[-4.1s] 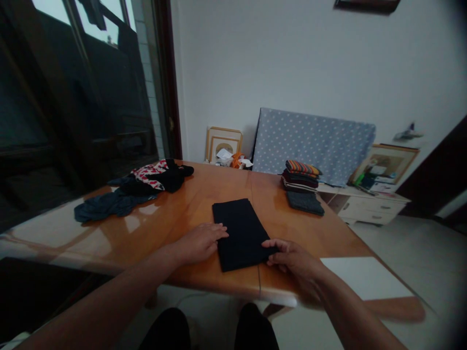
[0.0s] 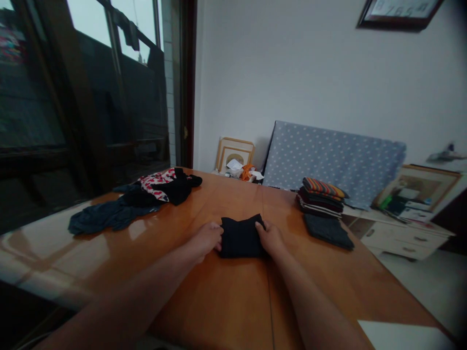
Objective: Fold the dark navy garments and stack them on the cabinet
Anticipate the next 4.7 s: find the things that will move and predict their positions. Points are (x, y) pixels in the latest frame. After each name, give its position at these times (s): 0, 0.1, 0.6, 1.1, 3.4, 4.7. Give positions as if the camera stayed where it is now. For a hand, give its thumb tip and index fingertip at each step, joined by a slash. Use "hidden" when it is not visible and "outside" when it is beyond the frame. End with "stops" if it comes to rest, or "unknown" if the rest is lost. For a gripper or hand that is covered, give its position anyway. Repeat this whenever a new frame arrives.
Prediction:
dark navy shorts: (242, 238) (241, 239) (243, 239) (245, 239) (249, 239) (256, 227)
left hand: (221, 230)/(222, 234) (217, 227)/(217, 227) (223, 226)/(222, 220) (236, 243)/(240, 242) (233, 243)/(237, 233) (253, 226)/(255, 223)
right hand: (257, 223)/(255, 223) (257, 223)/(255, 224) (258, 223)/(256, 225) (259, 223)/(258, 228) (284, 224)/(279, 226) (286, 215)/(277, 222)

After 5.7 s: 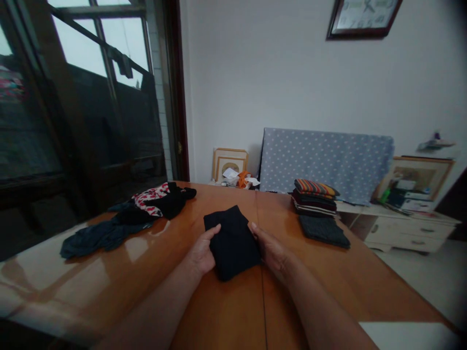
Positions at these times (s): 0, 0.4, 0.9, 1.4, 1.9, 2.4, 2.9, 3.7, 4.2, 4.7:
dark navy shorts: (233, 242) (223, 230) (232, 235) (241, 240) (235, 243) (236, 250) (233, 250) (261, 240) (327, 222) (326, 223)
left hand: (223, 227)/(232, 228) (209, 218)/(222, 216) (212, 220)/(221, 217) (225, 240)/(226, 221) (221, 227)/(222, 223) (221, 232)/(218, 227) (220, 234)/(217, 225) (247, 222)/(245, 215) (310, 205)/(307, 200) (311, 208)/(310, 209)
right hand: (253, 225)/(241, 229) (257, 220)/(234, 230) (250, 237)/(249, 226) (264, 234)/(262, 220) (255, 230)/(250, 228) (249, 235)/(248, 237) (249, 233)/(247, 236) (283, 235)/(281, 231) (348, 216)/(347, 215) (346, 217)/(345, 218)

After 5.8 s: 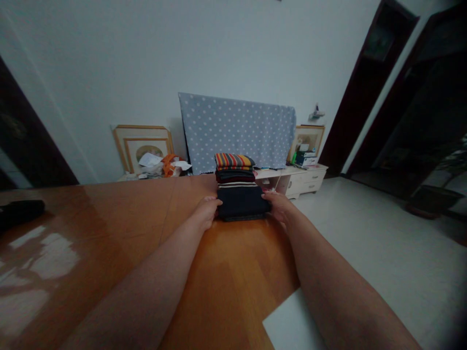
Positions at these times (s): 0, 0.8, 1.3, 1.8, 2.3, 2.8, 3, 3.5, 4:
dark navy shorts: (242, 201) (241, 205) (213, 233) (133, 337) outside hidden outside outside outside
left hand: (225, 201)/(224, 200) (225, 206)/(223, 199) (188, 227)/(191, 219) (110, 284)/(123, 269) outside unknown
right hand: (261, 197)/(260, 194) (259, 200)/(254, 192) (236, 227)/(237, 209) outside/(177, 317) outside/(153, 343) unknown

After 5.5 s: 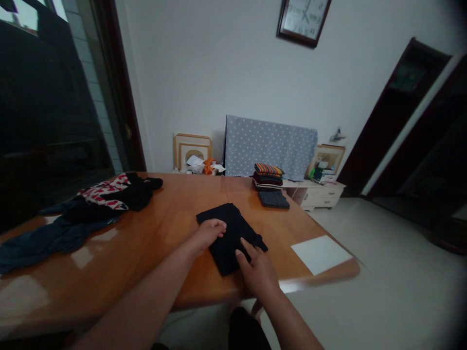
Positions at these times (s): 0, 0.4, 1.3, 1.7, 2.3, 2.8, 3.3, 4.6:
dark navy shorts: (231, 236) (234, 232) (198, 246) (196, 247) (195, 252) (203, 250) (214, 251) (168, 257)
left hand: (227, 226)/(227, 228) (224, 213)/(225, 223) (164, 247)/(163, 240) unknown
right hand: (242, 252)/(244, 239) (204, 279)/(208, 248) (247, 247)/(251, 238) (246, 257)/(247, 242) (251, 256)/(254, 241) (259, 247)/(258, 235) (264, 234)/(268, 226) (225, 238)/(228, 231)

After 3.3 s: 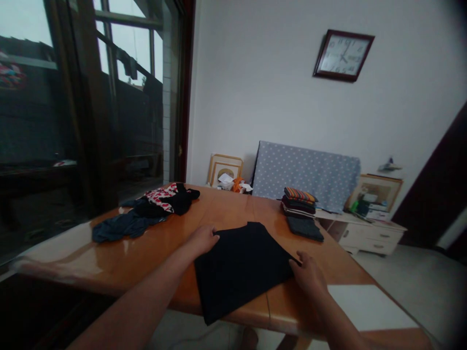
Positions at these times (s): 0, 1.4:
dark navy shorts: (241, 264) (203, 258)
left hand: (220, 237)/(217, 236) (176, 240)/(163, 253)
right hand: (294, 260)/(298, 253) (254, 254)/(256, 247)

